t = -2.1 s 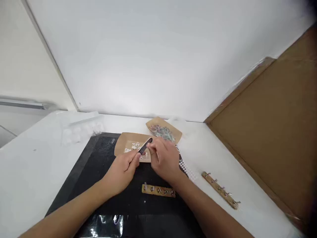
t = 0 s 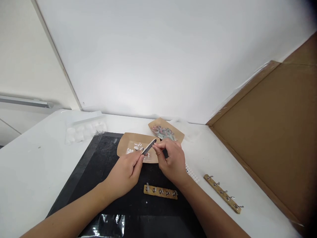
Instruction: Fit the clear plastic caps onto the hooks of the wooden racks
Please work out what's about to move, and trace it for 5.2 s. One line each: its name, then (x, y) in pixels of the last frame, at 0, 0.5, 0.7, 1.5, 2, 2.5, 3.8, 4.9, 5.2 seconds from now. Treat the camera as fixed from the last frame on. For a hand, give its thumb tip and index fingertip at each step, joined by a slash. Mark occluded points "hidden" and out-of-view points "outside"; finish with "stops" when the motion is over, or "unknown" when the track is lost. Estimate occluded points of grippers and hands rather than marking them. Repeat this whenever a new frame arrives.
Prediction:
black nail file: (146, 150) (147, 150) (148, 150) (148, 150) (147, 149) (132, 137) (133, 142) (137, 150) (131, 149)
clear plastic nail-shaped cap: (153, 145) (153, 145) (151, 148) (153, 147) (150, 150) (153, 150) (152, 152) stops
left hand: (144, 156)/(145, 165) (141, 160)/(146, 149) (141, 159)/(145, 149) (141, 160)/(147, 149) (141, 158)/(147, 148) (130, 143)/(132, 132) (134, 148)/(134, 137) (138, 151)/(145, 146) (144, 155)/(149, 155)
right hand: (155, 145)/(157, 150) (155, 146)/(157, 152) (154, 146)/(156, 152) (156, 146)/(158, 152) (153, 149)/(155, 156) (156, 150)/(156, 153) (155, 152)/(159, 154) (155, 154)/(159, 157) (155, 155)/(160, 160)

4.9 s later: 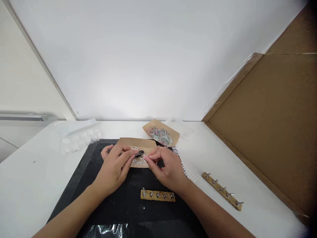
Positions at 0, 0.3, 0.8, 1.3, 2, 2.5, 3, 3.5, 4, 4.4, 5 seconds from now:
clear plastic nail-shaped cap: (143, 156) (143, 157) (144, 161) (144, 168) (143, 164) (149, 174) (153, 192) (153, 192) (152, 193) stops
left hand: (131, 156)/(138, 150) (136, 160)/(142, 159) (138, 163)/(143, 162) (142, 168)/(147, 166) (141, 166)/(143, 170) (137, 166)/(140, 173) (143, 191)/(147, 192) (142, 192)/(144, 195) (142, 197)/(147, 199) (143, 200)/(152, 199) (146, 200)/(150, 199)
right hand: (146, 158)/(151, 160) (147, 159)/(152, 163) (146, 161)/(151, 169) (142, 168)/(151, 173) (139, 170)/(144, 162) (144, 188)/(153, 170) (151, 209)/(156, 188) (150, 208)/(156, 187) (148, 209)/(155, 189) (148, 208)/(155, 190) (147, 210)/(155, 190)

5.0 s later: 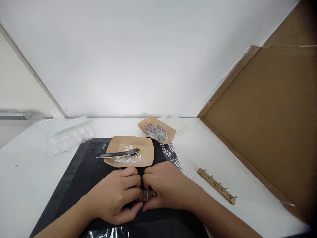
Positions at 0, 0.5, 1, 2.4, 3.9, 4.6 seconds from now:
left hand: (141, 202)/(145, 201) (143, 203)/(147, 202) (147, 203)/(148, 200) (148, 209)/(152, 197) (141, 193)/(144, 194) (137, 205)/(144, 195)
right hand: (142, 212)/(151, 190) (149, 217)/(151, 184) (152, 164)/(155, 154) (159, 143)/(164, 148) (166, 138)/(166, 140) (168, 130)/(171, 135)

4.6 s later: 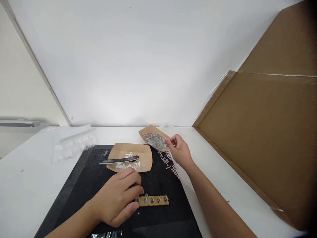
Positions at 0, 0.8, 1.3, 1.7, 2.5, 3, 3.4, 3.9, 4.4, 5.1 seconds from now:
black nail file: (119, 161) (119, 161) (119, 161) (119, 161) (119, 161) (119, 161) (119, 161) (119, 161) (122, 160) (130, 164)
clear plastic nail-shaped cap: (165, 141) (141, 172) (141, 170) (158, 145) hidden hidden hidden hidden hidden hidden
clear plastic nail-shaped cap: hidden hidden hidden hidden (164, 139) (140, 168) (137, 166) (139, 169) (146, 157) (144, 162)
left hand: (138, 204)/(144, 197) (137, 176)/(141, 165) (136, 172)/(140, 169) (136, 171)/(139, 167) (135, 171)/(138, 168) (136, 172)/(138, 173) (137, 168)/(137, 172) (139, 171)/(142, 177) (123, 158)/(123, 154) (126, 165)/(126, 167)
right hand: (165, 138)/(169, 142) (143, 170)/(147, 170) (144, 168)/(147, 169) (160, 143)/(163, 147) (166, 139)/(165, 139) (141, 176)/(140, 160) (138, 180)/(136, 162) (142, 174)/(137, 169) (148, 156)/(149, 159) (145, 161)/(147, 163)

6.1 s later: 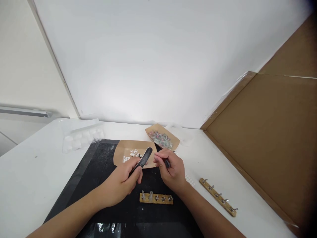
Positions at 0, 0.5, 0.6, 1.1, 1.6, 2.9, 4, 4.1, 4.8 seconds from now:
black nail file: (141, 163) (142, 162) (141, 162) (143, 164) (141, 162) (141, 162) (139, 156) stops
clear plastic nail-shaped cap: (155, 155) (150, 154) (149, 154) (149, 156) (144, 161) (145, 155) (148, 155) (148, 154) (151, 151)
left hand: (144, 166)/(143, 174) (144, 164)/(143, 176) (143, 164)/(143, 177) (145, 168)/(141, 183) (143, 164)/(140, 179) (143, 164)/(136, 181) (140, 161)/(136, 172) (139, 159)/(142, 162) (139, 158)/(142, 152)
right hand: (157, 157)/(155, 156) (151, 157)/(150, 157) (151, 157)/(150, 156) (151, 158)/(150, 161) (147, 158)/(149, 166) (148, 156)/(150, 164) (150, 155)/(150, 160) (149, 155)/(150, 158) (151, 153)/(153, 153)

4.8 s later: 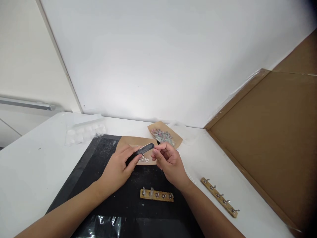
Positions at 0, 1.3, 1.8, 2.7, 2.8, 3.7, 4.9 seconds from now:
black nail file: (139, 153) (142, 156) (142, 157) (138, 154) (139, 154) (144, 158) (132, 141)
clear plastic nail-shaped cap: (154, 148) (148, 152) (148, 153) (157, 148) (156, 148) (154, 150) (157, 148)
left hand: (142, 155)/(144, 149) (140, 161)/(148, 153) (140, 161)/(147, 158) (139, 156)/(144, 147) (140, 158)/(146, 148) (141, 162)/(151, 152) (131, 148)/(135, 142)
right hand: (154, 150)/(155, 150) (151, 152)/(150, 155) (151, 151)/(151, 156) (157, 146)/(159, 153) (157, 147)/(158, 154) (154, 148)/(156, 155) (157, 147)/(159, 152)

